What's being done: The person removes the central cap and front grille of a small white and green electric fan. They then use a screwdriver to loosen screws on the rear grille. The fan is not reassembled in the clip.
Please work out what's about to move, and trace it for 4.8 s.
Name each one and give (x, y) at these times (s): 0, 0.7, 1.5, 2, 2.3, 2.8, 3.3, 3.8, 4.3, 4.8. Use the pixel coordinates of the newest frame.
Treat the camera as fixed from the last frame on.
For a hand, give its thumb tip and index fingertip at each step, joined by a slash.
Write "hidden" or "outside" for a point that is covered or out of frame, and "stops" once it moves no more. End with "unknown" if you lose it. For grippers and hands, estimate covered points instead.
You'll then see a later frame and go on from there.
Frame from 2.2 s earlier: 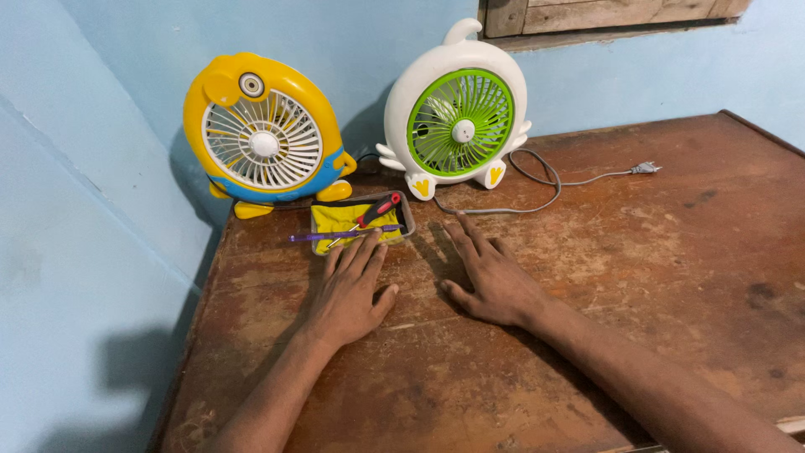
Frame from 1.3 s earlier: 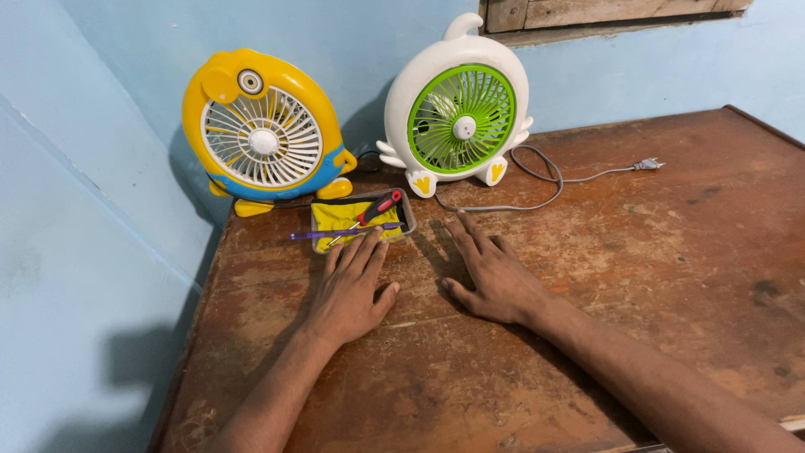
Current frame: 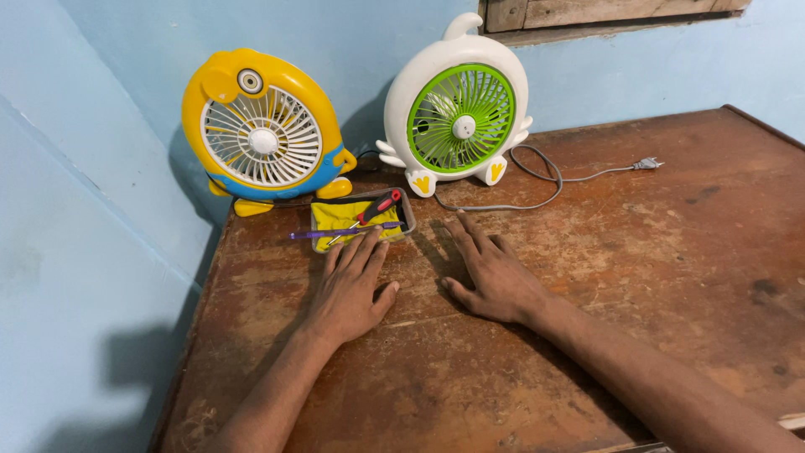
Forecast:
left hand: (395, 286)/(380, 241) (395, 285)/(388, 248) (401, 184)/(394, 134) (429, 152)/(412, 61) stops
right hand: (449, 283)/(451, 220) (447, 281)/(448, 218) (472, 197)/(480, 151) (452, 139)/(468, 111) (442, 134)/(463, 112) (444, 136)/(460, 117) (445, 135)/(457, 115) (450, 137)/(459, 115) (452, 136)/(457, 112) (439, 127)/(459, 113)

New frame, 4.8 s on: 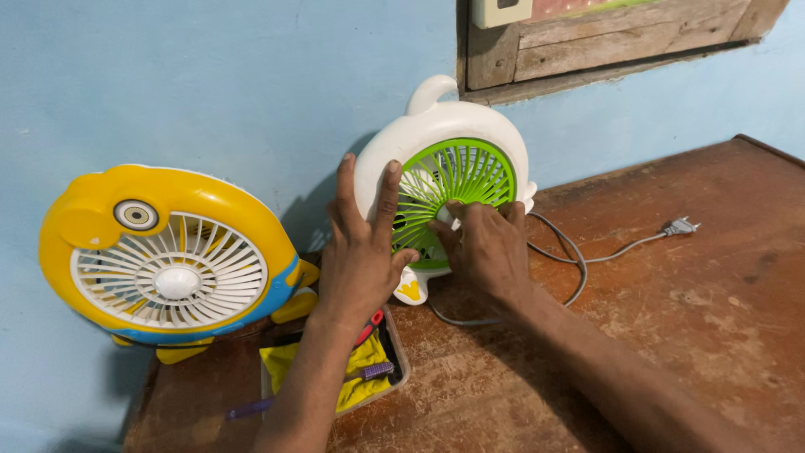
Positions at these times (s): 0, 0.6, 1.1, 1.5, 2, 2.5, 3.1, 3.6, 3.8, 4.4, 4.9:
right hand: (431, 225)/(455, 206) (448, 235)/(449, 207) (464, 231)/(446, 220) (439, 229)/(465, 195) (438, 226)/(453, 197) (440, 227)/(451, 213) (445, 231)/(450, 201) (434, 226)/(457, 204) (436, 226)/(457, 203) (445, 230)/(455, 206) (452, 227)/(453, 201)

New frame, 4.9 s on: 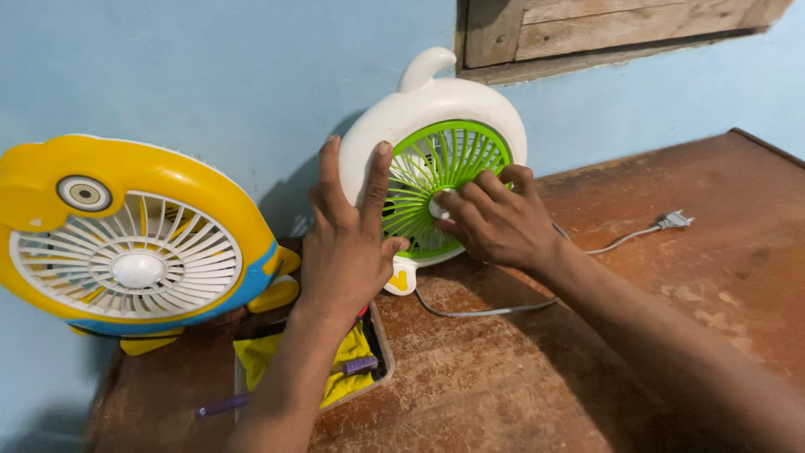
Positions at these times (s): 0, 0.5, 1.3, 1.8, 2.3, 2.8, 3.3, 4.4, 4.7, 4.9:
right hand: (442, 221)/(444, 193) (430, 220)/(462, 197) (438, 228)/(450, 196) (463, 218)/(444, 216) (426, 214)/(460, 193) (435, 224)/(451, 202) (459, 220)/(446, 210) (429, 215)/(456, 197) (437, 226)/(452, 196) (450, 214)/(443, 201)

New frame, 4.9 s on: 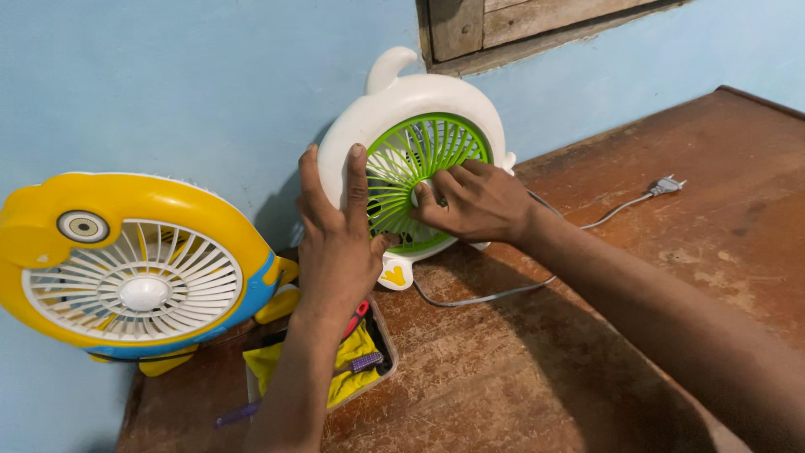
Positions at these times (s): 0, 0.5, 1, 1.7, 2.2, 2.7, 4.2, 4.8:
right hand: (430, 204)/(420, 192) (444, 216)/(423, 198) (412, 218)/(439, 187) (440, 209)/(426, 201) (437, 222)/(430, 180) (418, 217)/(434, 186) (417, 213)/(437, 192) (445, 210)/(429, 203)

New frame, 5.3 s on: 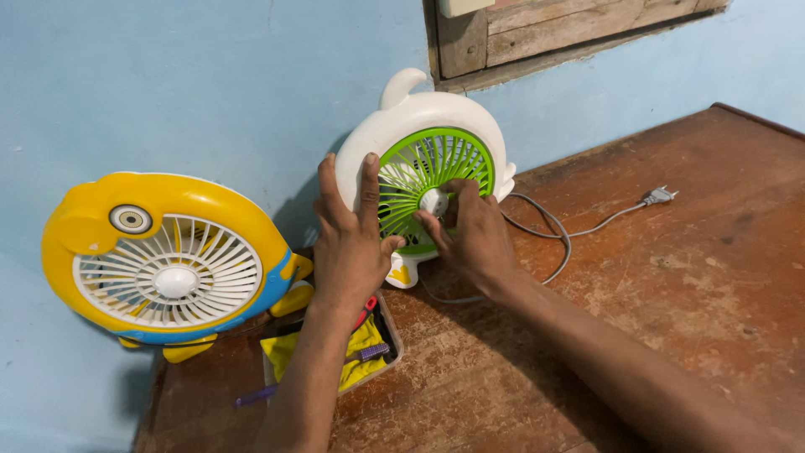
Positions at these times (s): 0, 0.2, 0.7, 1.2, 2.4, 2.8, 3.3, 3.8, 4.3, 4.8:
right hand: (418, 216)/(450, 186) (418, 214)/(439, 191) (441, 223)/(437, 198) (438, 226)/(431, 198) (447, 220)/(429, 208) (421, 233)/(443, 188) (423, 219)/(433, 190) (450, 216)/(432, 211) (422, 227)/(446, 187) (431, 226)/(437, 200)

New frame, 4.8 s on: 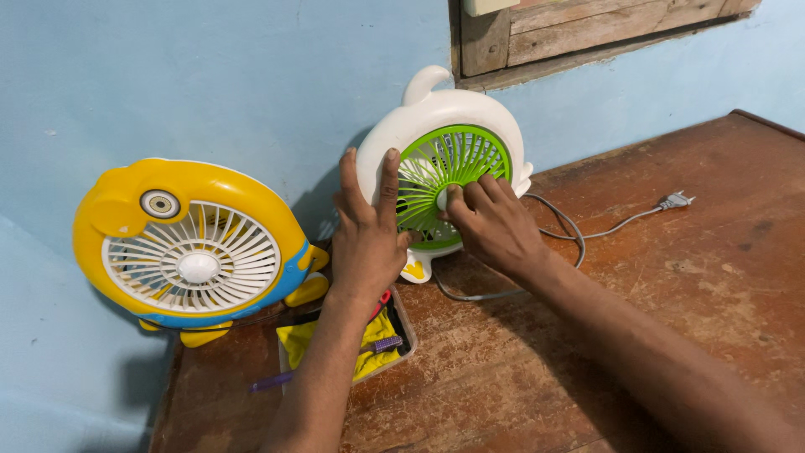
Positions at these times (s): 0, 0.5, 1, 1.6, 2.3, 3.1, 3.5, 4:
right hand: (447, 221)/(454, 195) (468, 226)/(441, 198) (437, 216)/(459, 189) (463, 224)/(451, 192) (439, 218)/(458, 189) (439, 219)/(460, 182) (455, 219)/(450, 188) (444, 221)/(465, 181)

